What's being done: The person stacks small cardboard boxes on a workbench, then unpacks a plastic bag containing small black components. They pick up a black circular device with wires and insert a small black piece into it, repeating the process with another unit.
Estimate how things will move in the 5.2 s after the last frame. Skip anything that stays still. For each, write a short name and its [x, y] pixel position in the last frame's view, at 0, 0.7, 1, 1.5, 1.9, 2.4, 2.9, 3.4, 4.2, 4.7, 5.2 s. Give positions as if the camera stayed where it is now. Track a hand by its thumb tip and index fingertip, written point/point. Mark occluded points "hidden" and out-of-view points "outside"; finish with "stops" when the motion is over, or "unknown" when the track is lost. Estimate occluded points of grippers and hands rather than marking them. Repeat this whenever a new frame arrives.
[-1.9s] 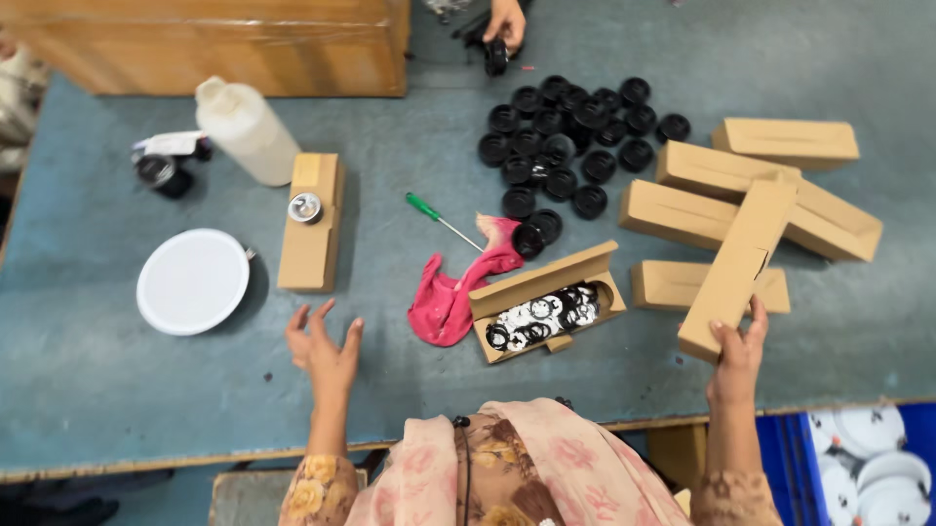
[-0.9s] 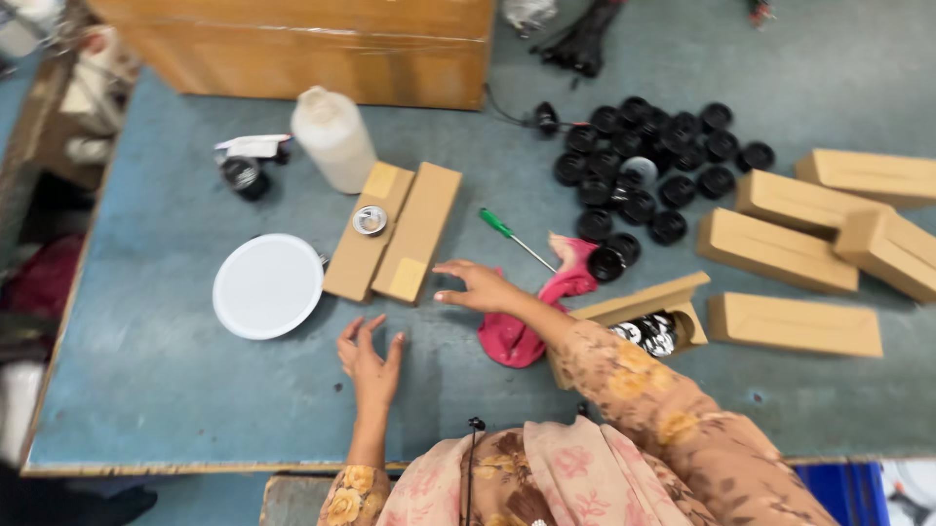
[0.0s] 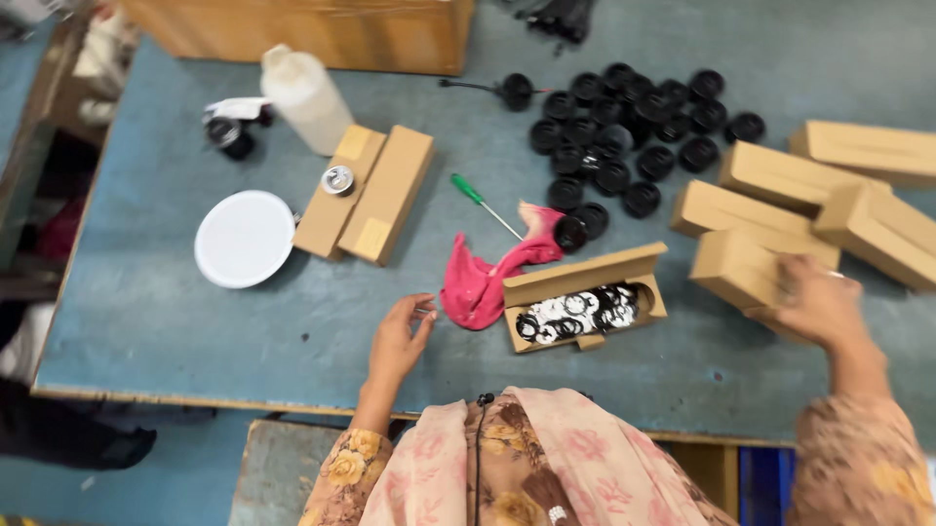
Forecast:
small cardboard box: [388, 194] [388, 194] [388, 194] [388, 194] [379, 215] [372, 204] [363, 190] stops
small cardboard box: [339, 193] [339, 193] [339, 193] [339, 193] [333, 219] [326, 207] stops
small cardboard box: [753, 278] [416, 230] [420, 210] [425, 202] [421, 214] [414, 207] [406, 195] stops
small cardboard box: [880, 234] [880, 234] [880, 234] [880, 234] [880, 234] [880, 234] [880, 234] outside outside [892, 289] [852, 299]
small cardboard box: [749, 218] [749, 218] [749, 218] [749, 218] [749, 218] [749, 218] [749, 218] [749, 218] [795, 216] [813, 248] [798, 261]
left hand: [431, 316]/[426, 297] [427, 306]/[387, 268] [431, 271]/[403, 245] [375, 239]/[325, 219] [345, 268]/[305, 246] [352, 253]/[311, 236] [364, 272]/[333, 250] [708, 250]/[737, 193] [740, 260]/[730, 206] [772, 341]/[808, 313] [762, 340]/[783, 291]
right hand: [750, 315]/[778, 261] [482, 255]/[465, 243] [534, 322]/[519, 311] [471, 296]/[470, 270] [413, 272]/[422, 211] [413, 258]/[413, 201] [654, 216]/[665, 194] [841, 233]/[872, 157] [868, 356]/outside [786, 341]/[876, 331] [731, 356]/[780, 330]

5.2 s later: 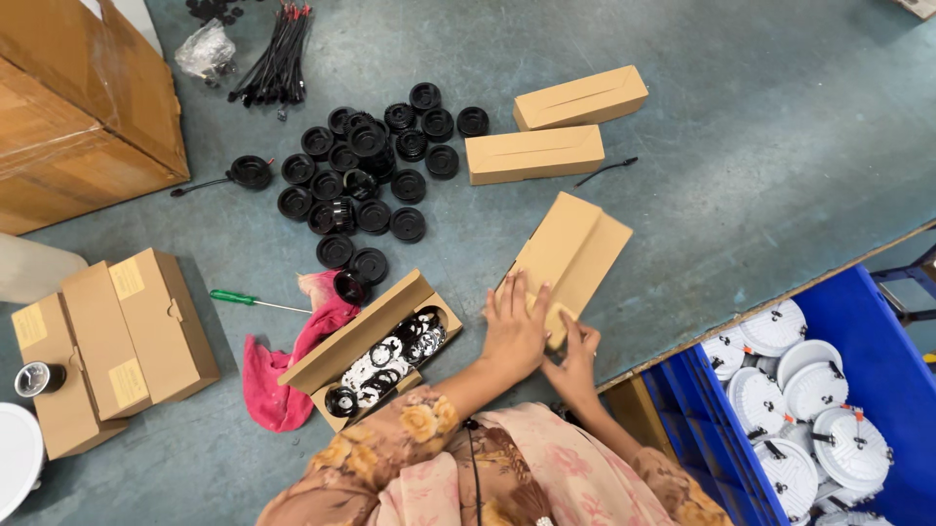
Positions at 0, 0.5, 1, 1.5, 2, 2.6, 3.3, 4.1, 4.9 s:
small cardboard box: [588, 278] [582, 288] [582, 288] [582, 288] [582, 288] [537, 296] [135, 371] [104, 328] [104, 328]
small cardboard box: [544, 257] [546, 286] [535, 261] [538, 250] [522, 261] [470, 317] [64, 432] [33, 364] [40, 376]
short black wire: [607, 169] [607, 169] [547, 173] outside stops
left hand: [548, 336]/[544, 288] [531, 332]/[513, 290] [534, 316]/[526, 286] [536, 309]/[521, 278] [520, 286]/[486, 253] [466, 371]/[433, 315] [83, 457]/[46, 429] [99, 389]/[43, 375] [359, 451]/[350, 411]
right hand: [539, 356]/[565, 316] [638, 195]/[638, 160] [584, 190]/[575, 188] [456, 59]/[462, 37] [605, 312]/[603, 305] [535, 355]/[552, 320] [149, 404]/[173, 355] [173, 393]/[170, 355] [469, 300]/[461, 299]

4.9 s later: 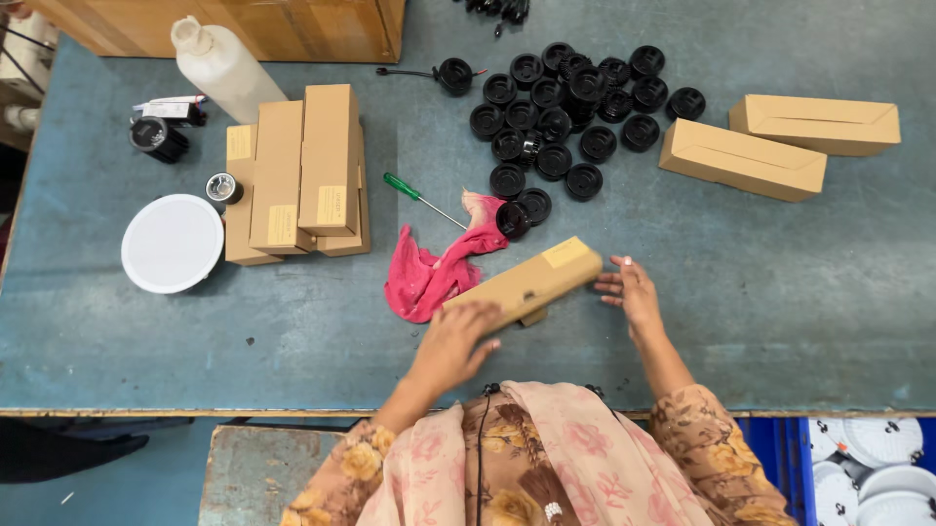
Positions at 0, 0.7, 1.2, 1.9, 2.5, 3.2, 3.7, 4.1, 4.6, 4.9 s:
small cardboard box: [741, 159] [741, 159] [741, 159] [728, 168] [655, 258] [583, 330] [375, 293] [289, 183] [261, 152] [268, 163]
small cardboard box: [815, 124] [815, 124] [815, 124] [807, 126] [748, 224] [661, 276] [443, 260] [354, 151] [317, 137] [323, 145]
cardboard box of black and white rings: [522, 288] [523, 289] [377, 317] [403, 265] stops
pink cloth: [436, 269] [436, 269] [446, 253] [465, 220] stops
green-handled screwdriver: [424, 200] [424, 200] [429, 212] [426, 182] stops
left hand: [494, 349]/[498, 312] [493, 343]/[495, 288] [388, 371]/[352, 324] [459, 315]/[421, 281] [569, 310]/[557, 262] [544, 368]/[546, 322] [344, 335]/[390, 323] [247, 238]/[289, 227] [297, 224]/[254, 181] [320, 255]/[274, 220]
right hand: [626, 261]/[611, 259] [600, 263]/[591, 256] [441, 306]/[433, 268] [757, 192]/[771, 100] [685, 268]/[697, 198] [686, 296]/[684, 272] [488, 276]/[450, 288] [396, 189]/[369, 193] [351, 195]/[366, 158] [391, 222]/[398, 197]

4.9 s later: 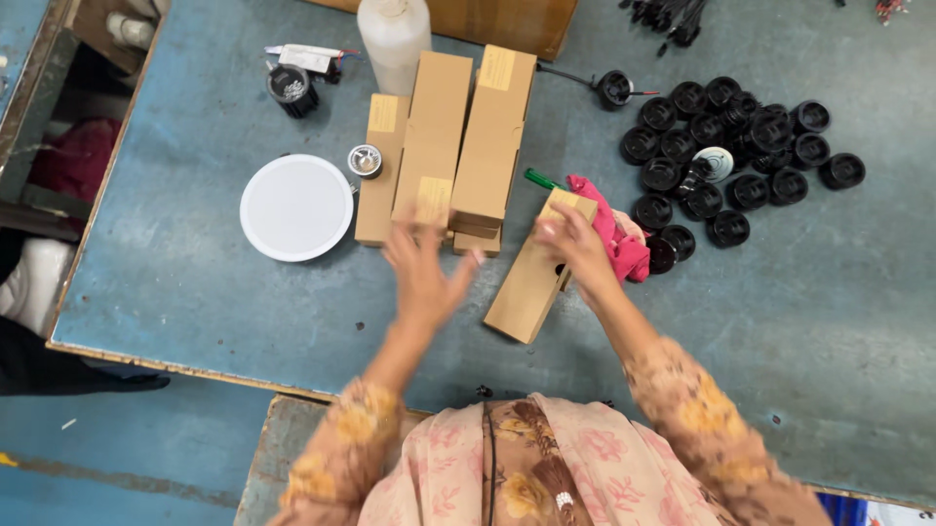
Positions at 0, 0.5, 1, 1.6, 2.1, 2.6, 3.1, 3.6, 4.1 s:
cardboard box of black and white rings: [540, 267] [534, 272] [548, 304] [642, 348] [642, 348] [642, 348] [598, 321] [553, 300] [544, 301]
pink cloth: [614, 234] [614, 234] [614, 234] [614, 234] [660, 320] [669, 352] [650, 350] [662, 365] [779, 326]
left hand: [480, 256]/[443, 210] [515, 346]/[522, 298] [522, 358]/[521, 312] [643, 334]/[637, 276] [659, 312]/[670, 309] [651, 377]/[662, 331] [579, 340]/[597, 287] [563, 305]/[573, 262] [580, 316]/[580, 273]
right hand: [546, 231]/[550, 204] outside/[621, 505] outside/[733, 459] [779, 407]/[737, 397] [711, 442]/[696, 429] [643, 388]/[674, 348] [641, 385]/[651, 363] [658, 389]/[679, 362] [781, 350]/[815, 331]

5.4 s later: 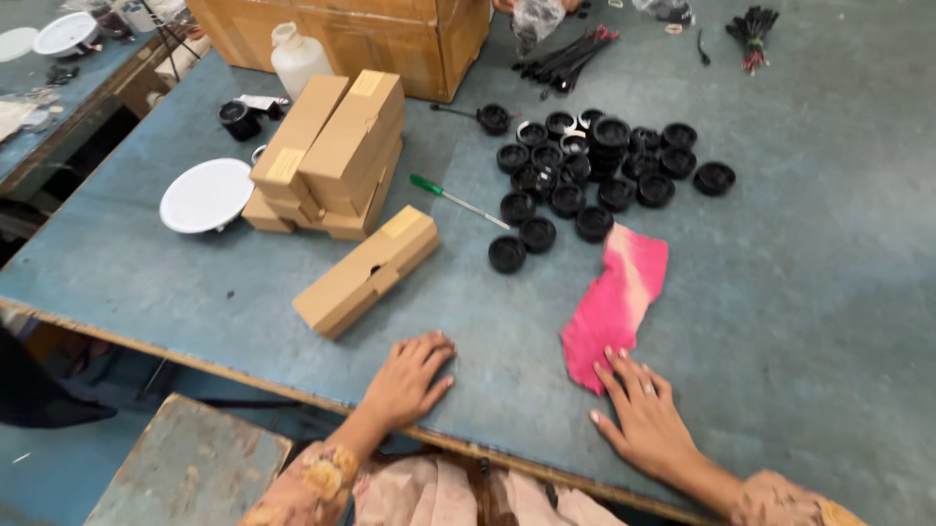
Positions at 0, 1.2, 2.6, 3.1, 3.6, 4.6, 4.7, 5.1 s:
clear plastic bag of small black parts: [537, 20] [537, 20] [537, 20] [537, 20] [479, 137] [496, 328] stops
left hand: [451, 381]/[451, 351] [467, 393]/[443, 353] [448, 394]/[429, 363] [453, 391]/[434, 359] [440, 377]/[417, 350] [442, 370]/[423, 347] stops
right hand: [593, 416]/[599, 364] [602, 454]/[606, 397] [599, 440]/[600, 397] [584, 275]/[587, 264] [487, 153]/[494, 151] outside outside outside

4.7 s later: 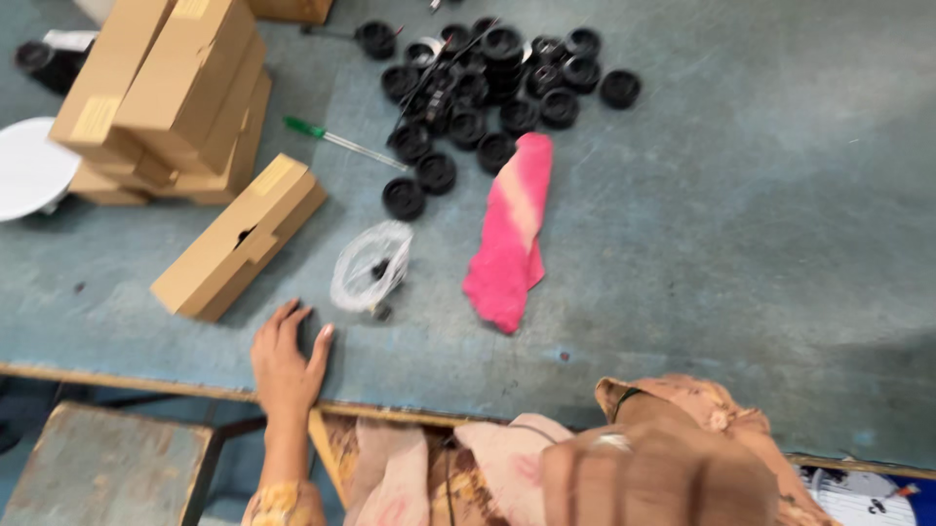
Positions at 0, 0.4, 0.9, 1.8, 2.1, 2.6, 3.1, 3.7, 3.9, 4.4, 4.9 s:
clear plastic bag of small black parts: [371, 267] [371, 267] [371, 267] [371, 267] [371, 267] [371, 267] [371, 267] [371, 267] [371, 267] [367, 277] [407, 282]
small black component: [380, 311] [380, 311] [380, 311] [380, 311] [380, 311] [380, 311] [380, 311] [380, 311] [380, 311] [380, 311] [432, 319]
left hand: [331, 327]/[306, 307] [332, 326]/[310, 309] [332, 336]/[308, 319] [338, 339]/[313, 322] [337, 338]/[314, 320] [332, 337]/[314, 320] [322, 337]/[305, 316] [302, 344]/[288, 322] [318, 336]/[330, 319] [393, 292]/[385, 265] [418, 280]/[418, 261]
right hand: outside [678, 472]/[666, 510] outside [594, 398]/[593, 394] [592, 394]/[590, 390] [595, 391]/[592, 385] [593, 383]/[592, 380] [597, 378]/[592, 381] [545, 334]/[540, 335] [428, 314]/[426, 306] [433, 328]/[430, 307]

